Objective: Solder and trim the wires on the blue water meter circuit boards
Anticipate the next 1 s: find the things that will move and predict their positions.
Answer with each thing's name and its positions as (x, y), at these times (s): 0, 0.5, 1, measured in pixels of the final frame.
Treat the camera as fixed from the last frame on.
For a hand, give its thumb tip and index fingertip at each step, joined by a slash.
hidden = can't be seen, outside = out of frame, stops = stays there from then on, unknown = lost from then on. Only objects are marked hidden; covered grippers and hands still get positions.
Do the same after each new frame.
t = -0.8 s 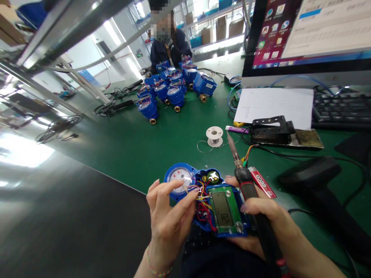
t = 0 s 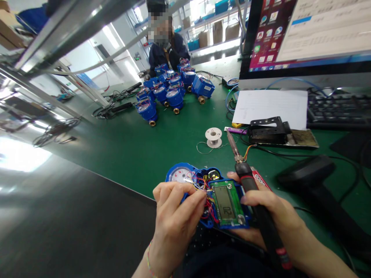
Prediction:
right hand: (235, 223)/(243, 204) (235, 221)/(243, 203) (237, 221)/(238, 211)

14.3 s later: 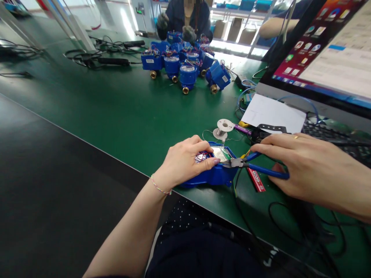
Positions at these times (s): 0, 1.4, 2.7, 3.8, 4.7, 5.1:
blue-handled wire cutters: (252, 163) (250, 164) (250, 166) (250, 169) stops
right hand: (268, 165)/(250, 154) (264, 164)/(248, 156) (269, 169)/(249, 157) (271, 172)/(257, 161) (274, 175)/(257, 160) (263, 173)/(250, 161)

